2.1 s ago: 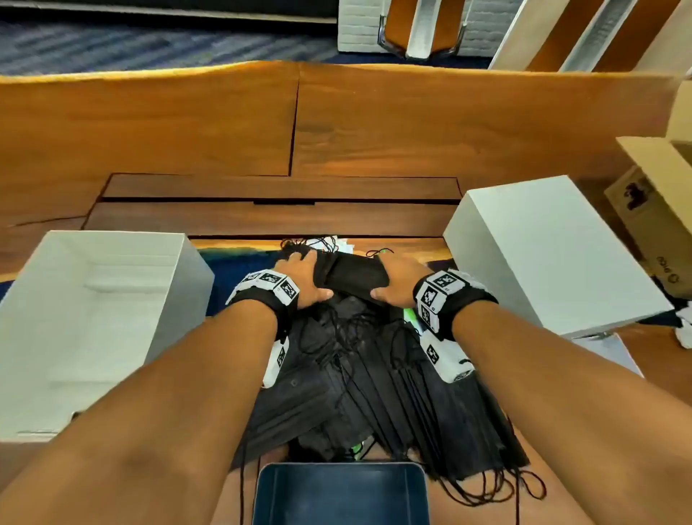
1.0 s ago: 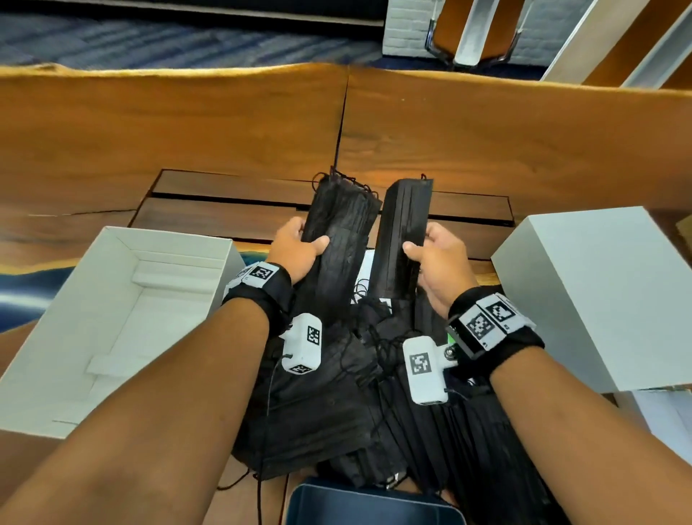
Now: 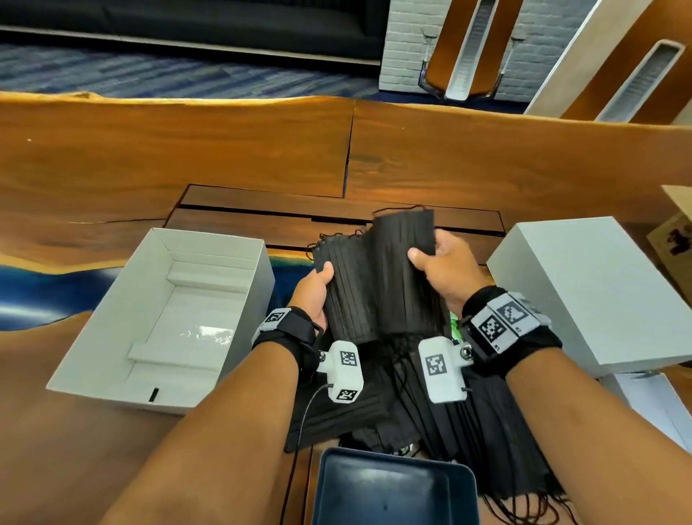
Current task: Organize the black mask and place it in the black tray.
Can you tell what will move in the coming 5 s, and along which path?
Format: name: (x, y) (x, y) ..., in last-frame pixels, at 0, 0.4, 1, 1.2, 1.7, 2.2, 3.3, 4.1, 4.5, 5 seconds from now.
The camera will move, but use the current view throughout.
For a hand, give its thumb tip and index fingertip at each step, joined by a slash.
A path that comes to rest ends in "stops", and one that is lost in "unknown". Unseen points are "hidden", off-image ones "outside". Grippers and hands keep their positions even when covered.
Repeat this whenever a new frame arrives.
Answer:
stack of black masks: (381, 279) (354, 294) (368, 286) (367, 291) (371, 312) (380, 323) (388, 497) (380, 515) (392, 508) (392, 508)
stack of black masks: (333, 415) (333, 415) (333, 415) (333, 415) (333, 415) (333, 415) (333, 415) (333, 415) (333, 415) (337, 390)
left hand: (330, 263)/(341, 266) (309, 253)/(349, 267) (357, 263)/(366, 270) (352, 264)/(368, 274) (357, 273)/(362, 287) (345, 288)/(344, 292) (350, 479)/(344, 484) (382, 494)/(371, 487) (361, 389)/(355, 375) (327, 360)/(320, 338)
right hand: (411, 251)/(404, 237) (361, 272)/(366, 266) (358, 281)/(371, 275) (374, 285)/(360, 290) (365, 316)/(363, 304) (395, 345)/(396, 330) (425, 499)/(426, 495) outside/(398, 499) (383, 402)/(388, 396) (357, 385)/(353, 369)

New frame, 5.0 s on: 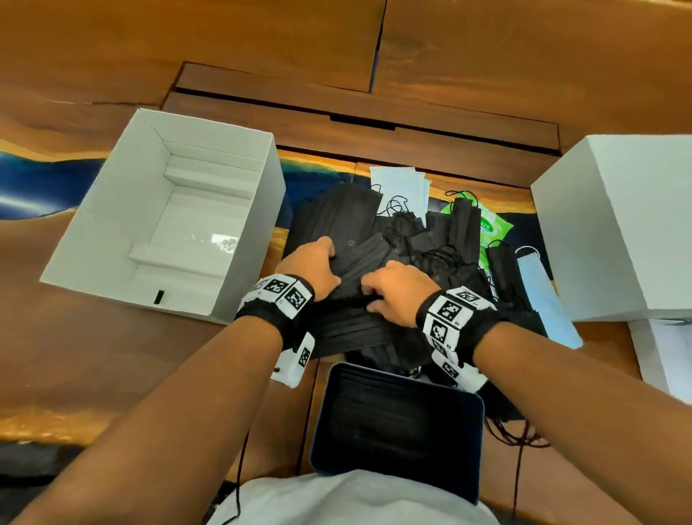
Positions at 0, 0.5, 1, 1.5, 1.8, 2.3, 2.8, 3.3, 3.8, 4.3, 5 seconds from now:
stack of black masks: (348, 308) (346, 282) (362, 202) (351, 205) (345, 213) (369, 198) (349, 208) (327, 209) (332, 215) (370, 174) (428, 183)
left hand: (339, 277)/(333, 254) (336, 279)/(340, 270) (343, 197)/(345, 212) (335, 203)/(321, 194) (329, 226)/(319, 218) (317, 229)/(304, 218) (307, 235)/(284, 226) (320, 242)/(302, 231) (314, 226)/(309, 224) (341, 181)/(343, 177) (371, 219)/(362, 212)
right hand: (370, 306)/(366, 289) (359, 281)/(348, 250) (369, 211)/(368, 204) (366, 211)/(357, 200) (355, 221)/(365, 217) (381, 201)/(380, 193) (356, 208)/(351, 205) (337, 216)/(342, 203) (337, 224)/(354, 207) (392, 194)/(382, 170) (441, 177)/(420, 168)

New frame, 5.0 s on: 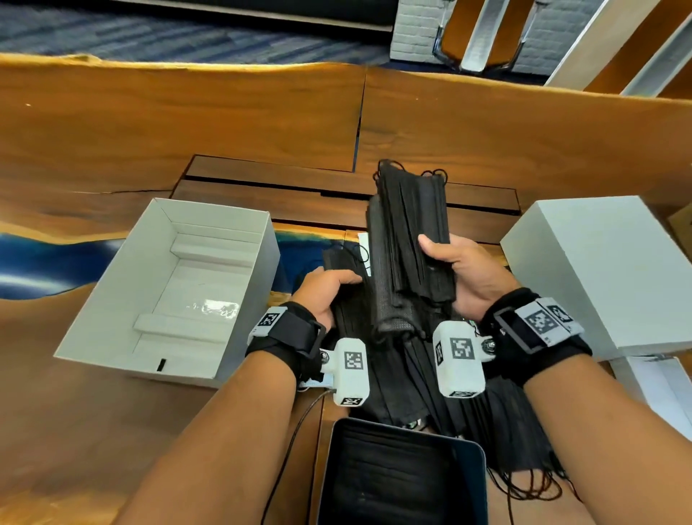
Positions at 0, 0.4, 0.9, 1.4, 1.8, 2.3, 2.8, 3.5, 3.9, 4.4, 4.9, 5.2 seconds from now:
stack of black masks: (407, 251) (384, 286) (349, 255) (358, 252) (368, 259) (388, 287) (367, 266) (410, 304) (410, 312) (407, 395) (399, 466) (398, 483)
left hand: (362, 280)/(354, 274) (349, 244)/(379, 263) (345, 242)/(331, 240) (371, 250)/(362, 247) (368, 263)/(366, 256) (360, 252)/(362, 260) (364, 255)/(365, 253) (395, 267)/(400, 278) (413, 294)/(413, 294) (396, 369)/(400, 336) (365, 446)/(366, 448) (362, 457)/(359, 437)
right hand: (417, 244)/(399, 238) (391, 281)/(383, 282) (405, 277)/(388, 286) (381, 283)/(379, 270) (389, 278)/(384, 262) (412, 276)/(405, 265) (398, 286)/(387, 274) (407, 280)/(394, 285) (412, 301)/(398, 302) (422, 395)/(407, 383) (433, 460)/(426, 459) (427, 472)/(413, 457)

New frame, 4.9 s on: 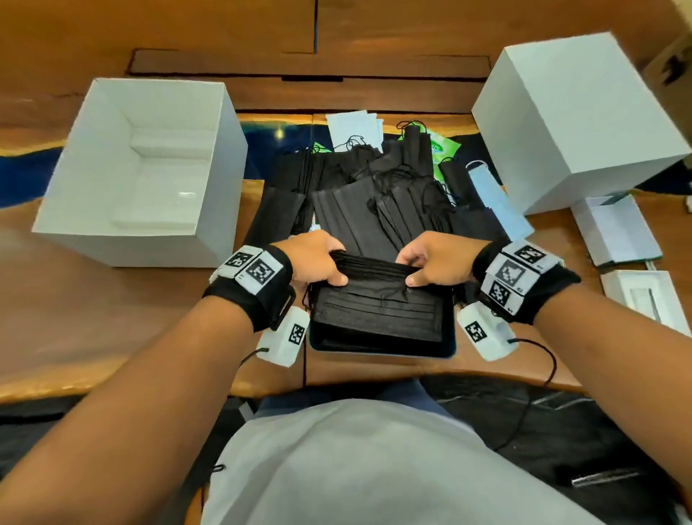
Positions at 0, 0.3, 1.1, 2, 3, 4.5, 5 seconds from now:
stack of black masks: (378, 300) (380, 320) stops
stack of black masks: (474, 227) (474, 227) hidden (483, 227) (492, 177) (392, 149) (411, 138)
left hand: (344, 279)/(344, 277) (344, 293)/(341, 282) (348, 228)/(341, 235) (454, 226)/(441, 203) (471, 169)/(469, 167) (388, 141)/(393, 153) (401, 120)/(405, 146)
right hand: (406, 283)/(400, 283) (402, 299)/(391, 294) (388, 235)/(395, 234) (470, 253)/(500, 230) (494, 169)/(472, 172) (415, 120)/(421, 90) (414, 153)/(409, 147)

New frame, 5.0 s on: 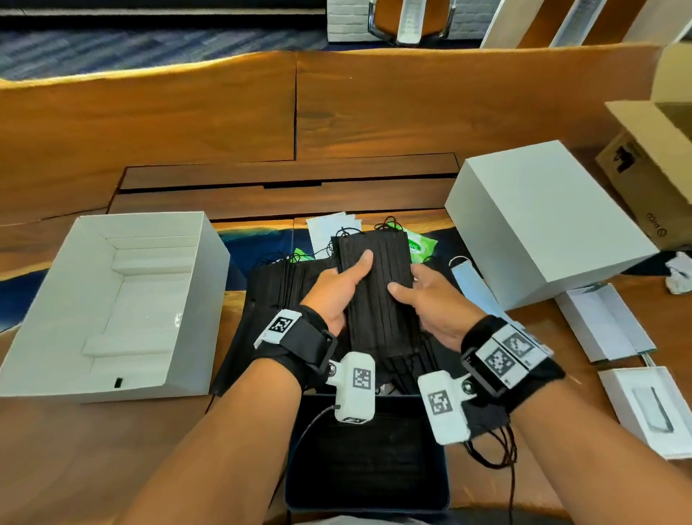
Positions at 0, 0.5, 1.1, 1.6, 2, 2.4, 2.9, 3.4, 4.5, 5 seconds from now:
stack of black masks: (378, 294) (377, 311) (394, 318) (428, 294) (390, 319) (353, 303) (339, 314) (370, 428) (371, 451) (371, 451)
left hand: (372, 252)/(380, 269) (384, 295)/(382, 290) (405, 304)/(402, 296) (400, 268)/(405, 278) (390, 281)/(389, 290) (353, 287)/(343, 285) (330, 299)/(331, 293) (315, 425)/(311, 411) (384, 355)/(374, 363) (413, 301)/(407, 304)
right hand: (387, 282)/(383, 273) (447, 368)/(465, 353) (457, 374)/(459, 354) (468, 288)/(451, 274) (405, 296)/(386, 291) (370, 307)/(362, 303) (346, 340)/(339, 316) (388, 425)/(383, 419) (417, 362)/(425, 363) (459, 301)/(468, 294)

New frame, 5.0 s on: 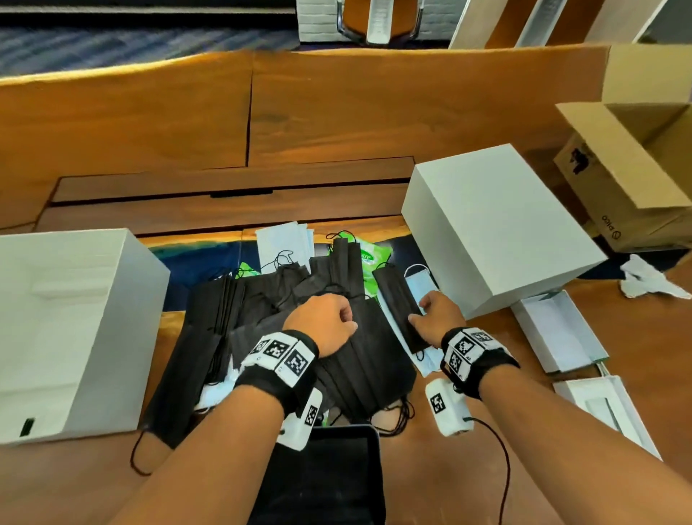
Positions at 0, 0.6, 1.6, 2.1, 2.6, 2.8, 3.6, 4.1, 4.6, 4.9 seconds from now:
stack of black masks: (362, 357) (362, 357) (362, 357) (354, 354) (340, 357) (338, 357) (315, 355) (318, 307) (284, 327) (260, 294)
left hand: (355, 320)/(349, 323) (357, 308)/(353, 314) (366, 289)/(354, 299) (322, 314)/(335, 312) (299, 316)/(298, 318) (290, 320)/(291, 320) (273, 326)/(280, 323) (264, 287)/(279, 288) (268, 274)/(285, 290) (234, 266)/(242, 263)
right hand: (410, 315)/(420, 307) (390, 309)/(409, 296) (396, 291)/(398, 291) (379, 332)/(392, 310) (363, 352)/(375, 339) (369, 350)/(388, 328) (349, 360)/(360, 345) (319, 288)/(317, 276) (280, 273)/(272, 302) (295, 274)/(313, 276)

